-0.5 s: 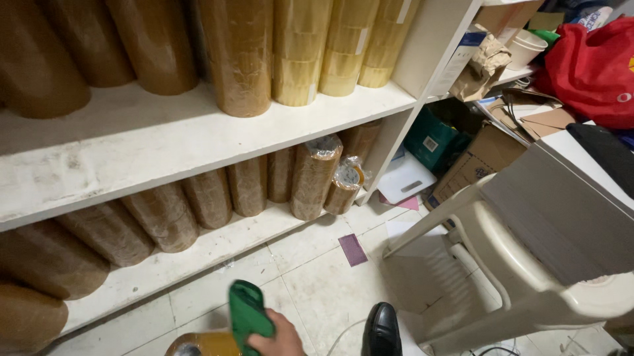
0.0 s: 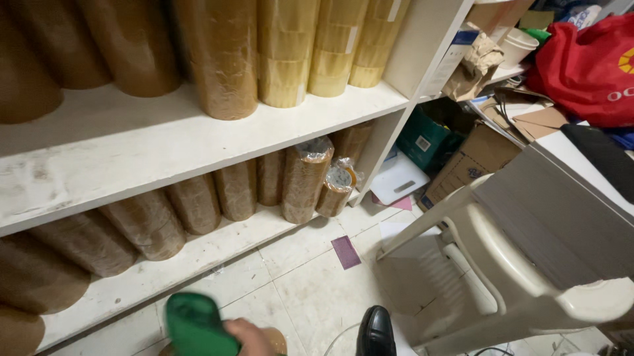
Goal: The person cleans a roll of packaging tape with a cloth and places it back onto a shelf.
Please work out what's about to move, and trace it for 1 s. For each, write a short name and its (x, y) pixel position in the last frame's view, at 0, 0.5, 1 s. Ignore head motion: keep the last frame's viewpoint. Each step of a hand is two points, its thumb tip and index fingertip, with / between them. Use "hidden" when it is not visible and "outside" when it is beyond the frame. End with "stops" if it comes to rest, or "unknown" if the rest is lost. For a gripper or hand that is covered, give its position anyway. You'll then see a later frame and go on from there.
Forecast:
green cleaning cloth: (198, 326) (255, 336) (240, 342)
right hand: (216, 352)/(216, 333) (254, 352)/(270, 326) outside/(247, 335)

